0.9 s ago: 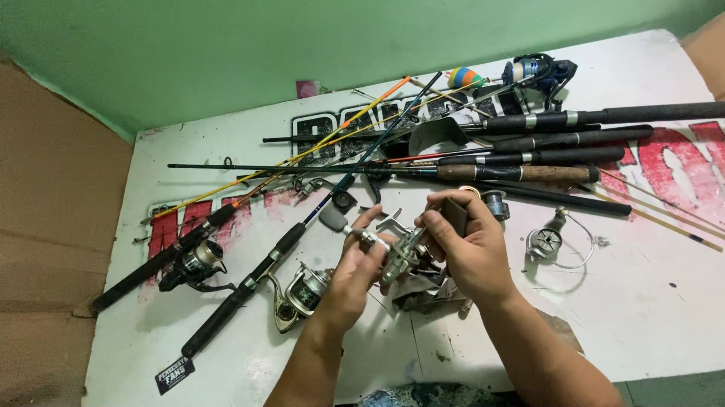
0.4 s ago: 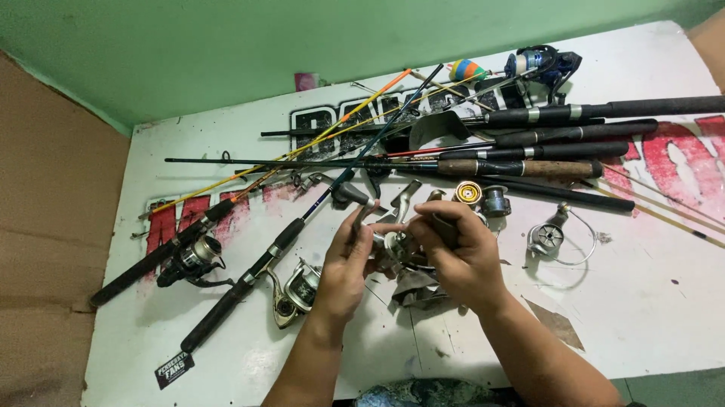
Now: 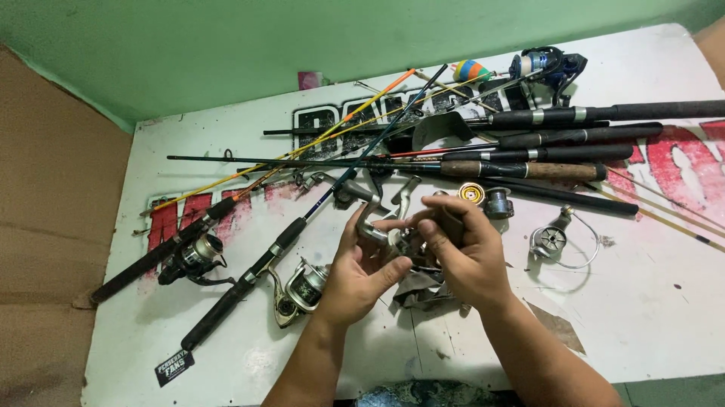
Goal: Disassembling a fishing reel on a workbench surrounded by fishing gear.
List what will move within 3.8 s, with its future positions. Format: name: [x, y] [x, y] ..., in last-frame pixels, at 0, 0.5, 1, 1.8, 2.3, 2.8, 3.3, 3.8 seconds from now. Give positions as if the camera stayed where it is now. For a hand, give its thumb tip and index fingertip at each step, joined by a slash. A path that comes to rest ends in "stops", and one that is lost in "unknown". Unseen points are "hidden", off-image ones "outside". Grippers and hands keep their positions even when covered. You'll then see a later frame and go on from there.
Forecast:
silver fishing reel body: [393, 241] [369, 240] [364, 253] [376, 254] [376, 252] [394, 246] [386, 256] [377, 248]
small dark sandpaper piece: [446, 226] [441, 226] [441, 233] [441, 234] [439, 239] [450, 222] [440, 211] [436, 223]
left hand: [408, 264]/[372, 199] [365, 250]/[356, 196] [338, 249]/[365, 211] [362, 229]/[381, 211] [363, 228]/[380, 214] [381, 228]/[401, 210] [357, 229]/[395, 239] [399, 260]/[388, 232]
right hand: [424, 224]/[424, 201] [440, 227]/[439, 202] [416, 244]/[413, 216] [411, 243]/[414, 206] [412, 255]/[409, 217] [426, 220]/[424, 203] [427, 208]/[427, 189] [432, 232]/[428, 214]

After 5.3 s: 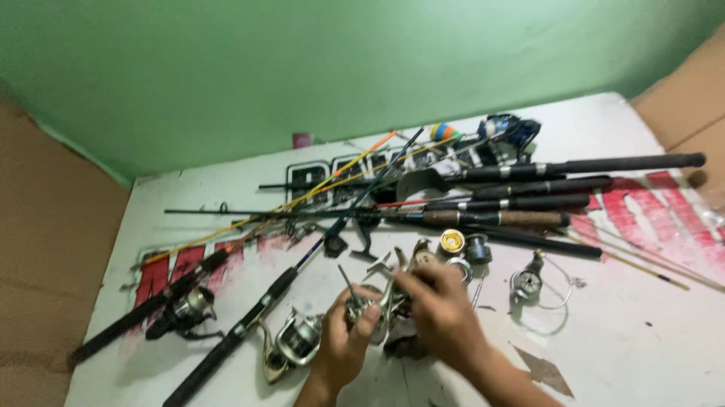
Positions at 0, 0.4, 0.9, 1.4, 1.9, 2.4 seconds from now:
left hand: [373, 309]/[382, 307] [380, 302]/[385, 305] [378, 301]/[378, 294] [377, 298]/[376, 289] [378, 299]/[380, 285] [366, 298]/[379, 281]
right hand: [415, 286]/[395, 275] [416, 292]/[400, 274] [408, 297]/[386, 281] [403, 312]/[386, 285] [404, 304]/[387, 282] [407, 300]/[387, 282]

